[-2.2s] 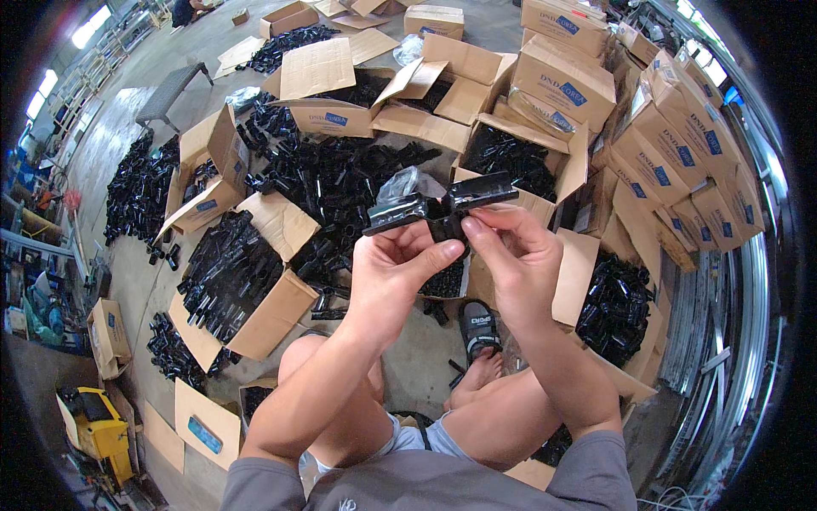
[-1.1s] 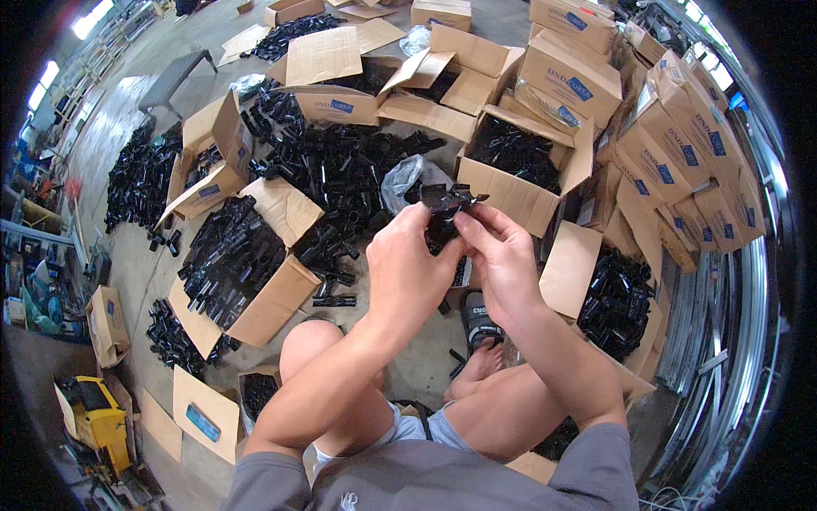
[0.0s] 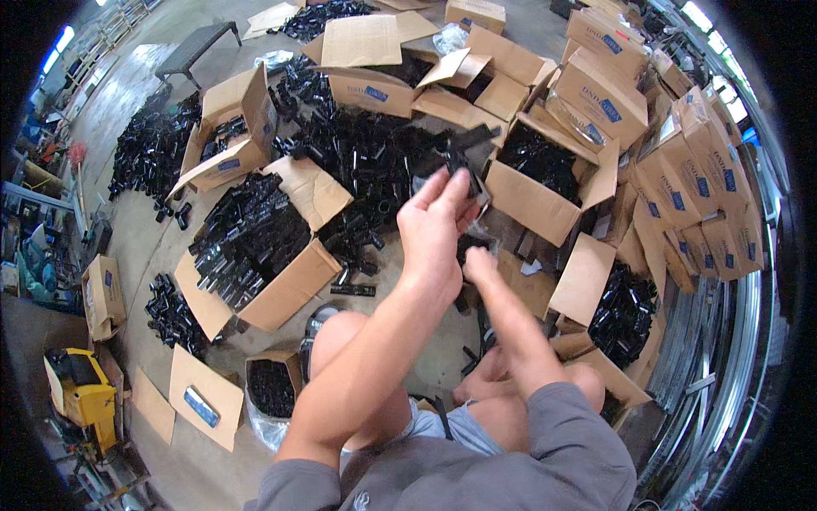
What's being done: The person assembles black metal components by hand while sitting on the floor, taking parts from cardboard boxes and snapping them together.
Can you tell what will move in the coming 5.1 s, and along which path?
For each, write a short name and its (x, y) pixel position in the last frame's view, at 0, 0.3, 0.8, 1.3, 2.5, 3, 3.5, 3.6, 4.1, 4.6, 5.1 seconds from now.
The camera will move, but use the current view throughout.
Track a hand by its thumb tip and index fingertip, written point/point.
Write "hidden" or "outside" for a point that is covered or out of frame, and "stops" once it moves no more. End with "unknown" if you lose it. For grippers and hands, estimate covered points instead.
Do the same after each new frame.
black metal pipe joint: (457, 156) (476, 182) (492, 186) (496, 175) (536, 204) (541, 205) (547, 209) (547, 207) (545, 207) (544, 206) (540, 212)
left hand: (470, 176)/(452, 172) (475, 187)/(461, 179) (489, 196)/(471, 185) (495, 195)/(486, 184) (543, 238)/(525, 209) (544, 238)/(523, 205) (549, 244)/(530, 211) (548, 244)/(530, 211) stops
right hand: (475, 263)/(477, 261) (468, 272)/(468, 272) (465, 282)/(464, 280) (510, 191)/(506, 187) (559, 222)/(556, 218) (560, 227)/(554, 219) (563, 230)/(554, 227) stops

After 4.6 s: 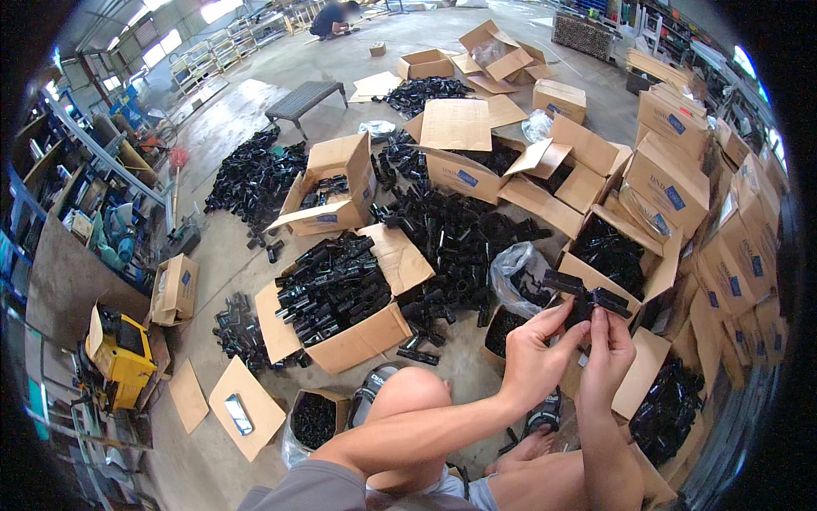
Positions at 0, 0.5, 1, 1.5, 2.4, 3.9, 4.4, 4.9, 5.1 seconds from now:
black metal pipe joint: (585, 295) (581, 300) (581, 312) (519, 273) (433, 253) (578, 319) (567, 315) (527, 273) (543, 263)
left hand: (580, 327)/(569, 298) (578, 329)/(568, 301) (567, 291)/(579, 295) (543, 281)/(534, 265) (470, 262)/(457, 238) (571, 308)/(577, 287) (564, 309)/(568, 290) (542, 278)/(541, 261) (551, 288)/(549, 270)
right hand: (598, 315)/(591, 312) (598, 320)/(596, 311) (618, 318)/(613, 304) (539, 365)/(543, 363) (408, 387)/(411, 384) (594, 359)/(607, 361) (583, 352)/(593, 355) (534, 350)/(535, 343) (509, 347)/(512, 343)

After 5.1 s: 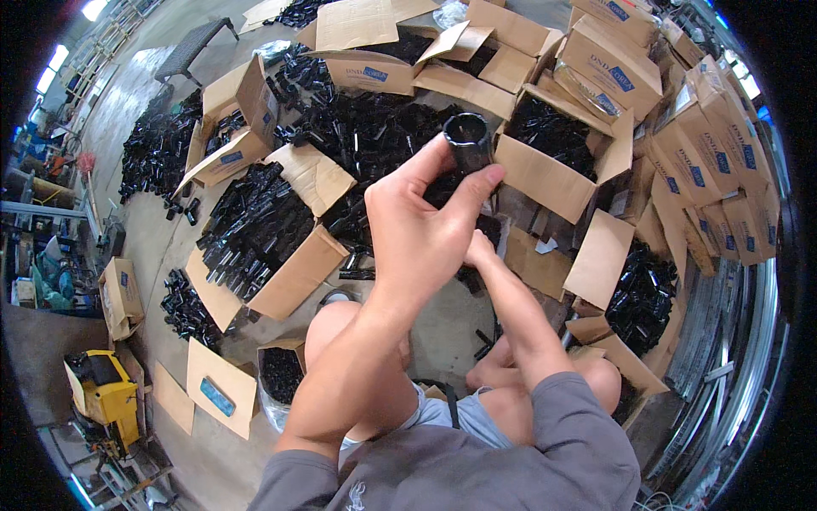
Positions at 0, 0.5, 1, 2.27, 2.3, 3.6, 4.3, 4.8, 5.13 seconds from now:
black metal pipe joint: (467, 143) (457, 136) (496, 186) (528, 218) (526, 218) (537, 226) (537, 228) (524, 233) (543, 237)
small black nut: hidden hidden (555, 208) (550, 235) (548, 235) (554, 240) hidden hidden hidden
left hand: (485, 175)/(477, 152) (472, 169)/(465, 150) (503, 195)/(505, 166) (542, 244)/(542, 219) (541, 245)/(540, 219) (543, 257)/(546, 223) (529, 248)/(530, 208) (507, 196)/(523, 204) (529, 235)/(532, 228)
right hand: (452, 244)/(455, 239) (448, 224)/(451, 219) (568, 199)/(555, 175) (553, 250)/(558, 233) (552, 249)/(556, 232) (553, 241)/(553, 228) (530, 237)/(530, 233) (551, 217)/(536, 224) (561, 214)/(539, 215)

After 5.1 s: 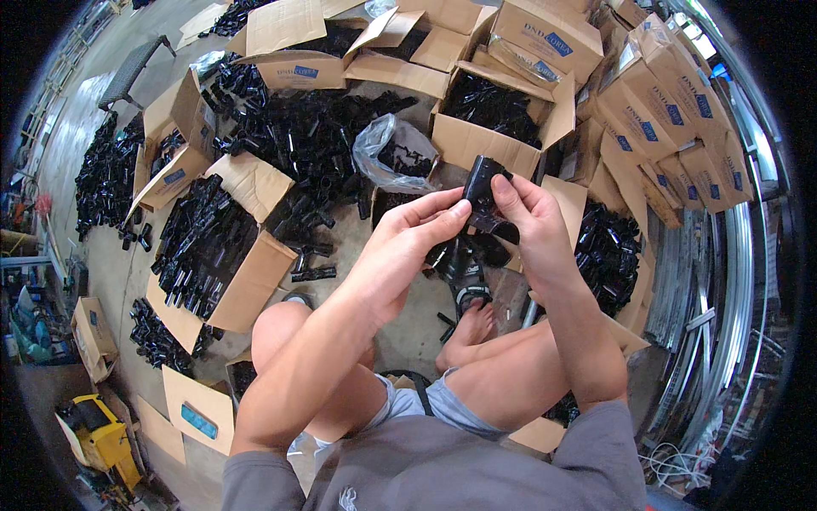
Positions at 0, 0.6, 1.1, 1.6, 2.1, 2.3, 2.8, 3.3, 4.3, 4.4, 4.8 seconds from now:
black metal pipe joint: (483, 204) (438, 182) (454, 160) (455, 162) (426, 150) (457, 163) (473, 184) (468, 183) stops
small black nut: hidden hidden hidden hidden hidden (506, 151) (491, 186) (489, 184) hidden hidden hidden
left hand: (464, 204)/(472, 197) (423, 155)/(438, 145) (430, 154)/(434, 140) (435, 154)/(440, 140) (422, 154)/(411, 134) (450, 166)/(435, 138) (475, 193)/(459, 161) (472, 194)/(454, 161) stops
right hand: (499, 178)/(476, 182) (433, 148)/(433, 148) (418, 209)/(424, 205) (425, 205)/(427, 200) (443, 151)/(437, 142) (507, 158)/(503, 142) (499, 194)/(494, 178) (496, 192)/(490, 186) (495, 188)/(494, 174) (493, 191)/(492, 175) (487, 191)/(489, 175)

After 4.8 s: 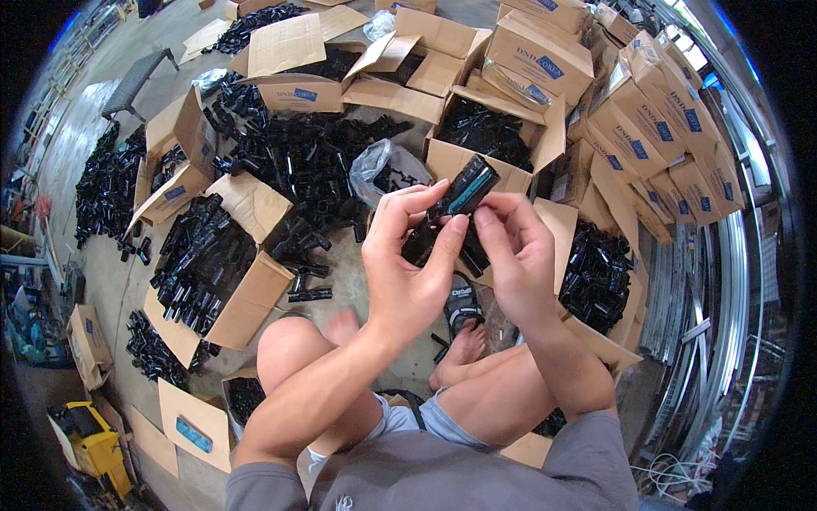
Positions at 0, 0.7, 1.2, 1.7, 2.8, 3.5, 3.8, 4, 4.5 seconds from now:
black metal pipe joint: (456, 211) (453, 208) (469, 199) (482, 216) (401, 173) (414, 182) (400, 185) (423, 201) (427, 240)
left hand: (460, 223)/(444, 188) (457, 217)/(440, 185) (456, 215)/(449, 181) (475, 262)/(477, 249) (389, 219)/(381, 191) (392, 220)/(381, 189) (384, 221)/(376, 194) (401, 236)/(396, 211) (412, 260)/(412, 243)
right hand: (476, 219)/(478, 204) (481, 219)/(477, 199) (481, 227)/(474, 205) (510, 227)/(496, 211) (457, 206)/(453, 205) (387, 242)/(388, 238) (436, 185)/(440, 181) (463, 200)/(467, 188) (436, 243)/(433, 235)

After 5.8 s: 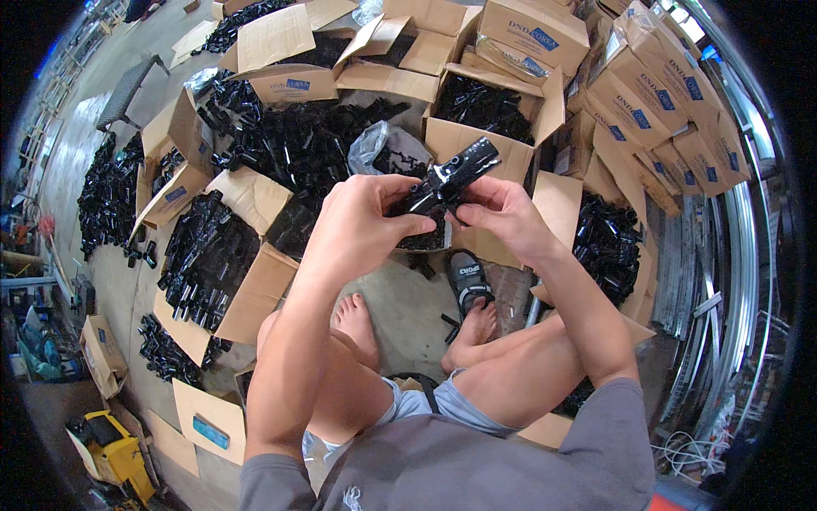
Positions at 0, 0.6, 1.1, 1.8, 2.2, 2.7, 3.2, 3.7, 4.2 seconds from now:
black metal pipe joint: (444, 185) (457, 189) (474, 211) (487, 200) (483, 181) (423, 153) (375, 176) (388, 162) (413, 151)
left hand: (420, 225)/(418, 196) (419, 240)/(424, 167) (428, 257)/(442, 180) (435, 242)/(446, 179) (452, 241)/(445, 172) (414, 184)/(428, 182) (381, 198)/(394, 202) (401, 195)/(411, 188) (433, 188)/(435, 171)
right hand: (458, 212)/(447, 193) (471, 229)/(460, 189) (490, 248)/(478, 208) (501, 228)/(482, 201) (516, 202)/(494, 187) (453, 190)/(449, 197) (427, 233)/(427, 232) (426, 229)/(427, 228) (465, 161)/(465, 145)

